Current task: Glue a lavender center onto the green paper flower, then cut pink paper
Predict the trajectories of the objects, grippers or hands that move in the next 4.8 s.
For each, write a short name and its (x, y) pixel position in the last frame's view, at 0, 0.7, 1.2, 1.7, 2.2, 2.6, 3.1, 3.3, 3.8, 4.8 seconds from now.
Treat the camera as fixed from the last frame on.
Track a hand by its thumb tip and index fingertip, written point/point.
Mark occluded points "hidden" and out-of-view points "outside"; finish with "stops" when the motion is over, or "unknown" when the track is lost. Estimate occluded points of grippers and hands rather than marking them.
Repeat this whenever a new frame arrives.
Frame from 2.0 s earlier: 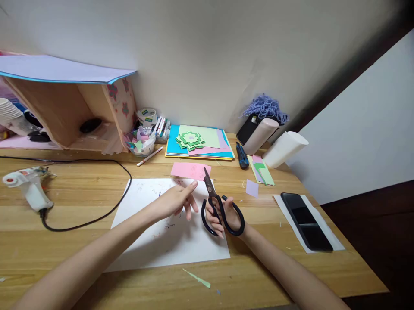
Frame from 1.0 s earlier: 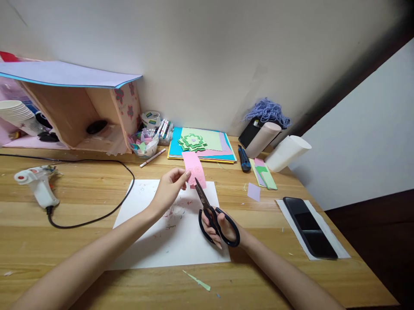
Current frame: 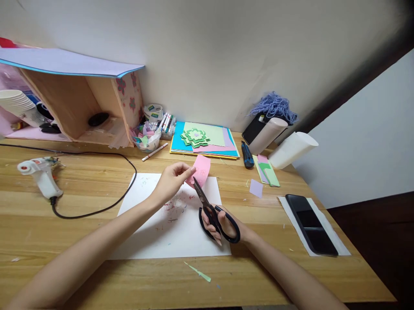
pink paper strip: (201, 170) (200, 171) (200, 170) (194, 163) (190, 163) (193, 163) (196, 166) (197, 166) (198, 166) (202, 169)
left hand: (198, 169)/(194, 177) (198, 170)/(193, 177) (199, 171)/(194, 177) (201, 173)/(196, 177) (202, 175)/(199, 177) (200, 173)/(195, 177) (202, 174)/(197, 179) (203, 175)/(197, 179) (202, 174)/(197, 178) (206, 179)/(201, 184)
right hand: (224, 213)/(207, 223) (222, 213)/(207, 222) (222, 215)/(208, 223) (227, 208)/(210, 215) stops

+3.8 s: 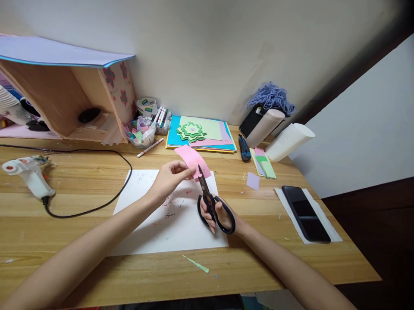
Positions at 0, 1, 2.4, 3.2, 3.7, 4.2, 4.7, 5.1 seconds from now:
pink paper strip: (193, 161) (197, 164) (209, 170) (209, 170) (207, 169) (209, 170) (210, 176) (207, 184)

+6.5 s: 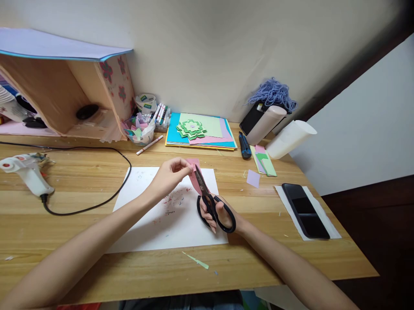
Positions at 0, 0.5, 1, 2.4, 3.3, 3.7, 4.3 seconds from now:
pink paper strip: (195, 177) (211, 183) (211, 183) (212, 168) (214, 179) (200, 182) (196, 179)
left hand: (195, 167)/(191, 172) (196, 170)/(194, 175) (195, 170)/(194, 175) (199, 176)/(195, 181) (196, 175)/(194, 180) (192, 169)/(191, 174) (196, 164)/(192, 170)

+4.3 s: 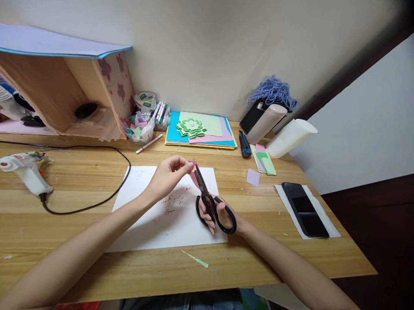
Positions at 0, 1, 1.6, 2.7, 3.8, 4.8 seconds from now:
black scissors: (208, 199) (208, 199) (208, 198) (178, 174) (175, 173) (174, 174)
pink paper strip: (196, 178) (196, 179) (196, 178) (142, 154) (150, 156) (152, 157)
left hand: (196, 163)/(192, 169) (196, 163)/(193, 171) (197, 164)/(195, 173) (142, 139)/(136, 153) (150, 137)/(140, 150) (152, 138)/(140, 151)
right hand: (225, 205)/(204, 210) (223, 205)/(205, 210) (223, 205)/(205, 210) (200, 175)/(180, 195) (203, 172)/(176, 193) (202, 178)/(173, 195)

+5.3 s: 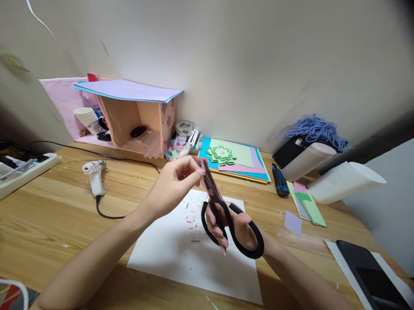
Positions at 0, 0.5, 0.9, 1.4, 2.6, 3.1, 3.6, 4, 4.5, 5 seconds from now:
black scissors: (217, 203) (217, 203) (217, 204) (216, 205) (217, 204) (217, 206) (218, 208) (217, 209) (218, 211) (216, 213)
pink paper strip: (206, 182) (204, 185) (203, 185) (196, 181) (216, 186) (229, 188) (219, 187) (219, 187) (217, 190) (201, 189)
left hand: (208, 169)/(198, 180) (205, 169)/(198, 180) (204, 169)/(196, 180) (203, 168)/(198, 176) (206, 173)/(198, 181) (209, 174)/(199, 185) (208, 174)/(197, 185) (207, 175)/(196, 186) (205, 175)/(196, 185) (197, 176)/(192, 183)
right hand: (250, 217)/(212, 224) (247, 220)/(212, 224) (245, 221)/(213, 224) (245, 223)/(213, 224) (247, 225)/(211, 225) (243, 232)/(211, 222) (243, 231)/(212, 223) (246, 236)/(212, 226) (242, 239)/(214, 228) (239, 245)/(215, 229)

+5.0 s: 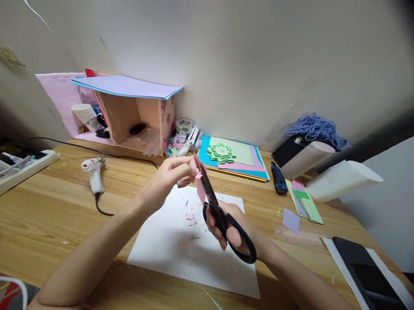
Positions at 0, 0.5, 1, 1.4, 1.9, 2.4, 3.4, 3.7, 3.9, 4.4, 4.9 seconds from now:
black scissors: (215, 209) (215, 209) (219, 202) (239, 214) (254, 217) (242, 226) (241, 230) (241, 228) (241, 228) (242, 230) (243, 231)
pink paper strip: (201, 186) (198, 188) (198, 188) (200, 205) (201, 205) (207, 198) (219, 211) (218, 210) (218, 210) (216, 208) (214, 206)
tiny pink paper cutout: hidden hidden (194, 167) (191, 170) (189, 173) (187, 176) stops
left hand: (197, 172)/(192, 180) (197, 169)/(189, 179) (192, 165)/(188, 172) (185, 174)/(182, 178) (202, 190)/(193, 187) (210, 187)/(208, 190) (223, 199)/(215, 206) (225, 198)/(217, 206) (225, 198)/(214, 205) (224, 196)/(215, 205) (222, 197)/(213, 204)
right hand: (239, 241)/(214, 225) (233, 238)/(213, 225) (228, 215)/(216, 217) (250, 207)/(235, 224) (269, 213)/(247, 226) (259, 218)/(237, 237) (255, 222)/(233, 240) (254, 225)/(234, 239) (253, 227)/(234, 240) (253, 230)/(236, 242) (256, 235)/(239, 248)

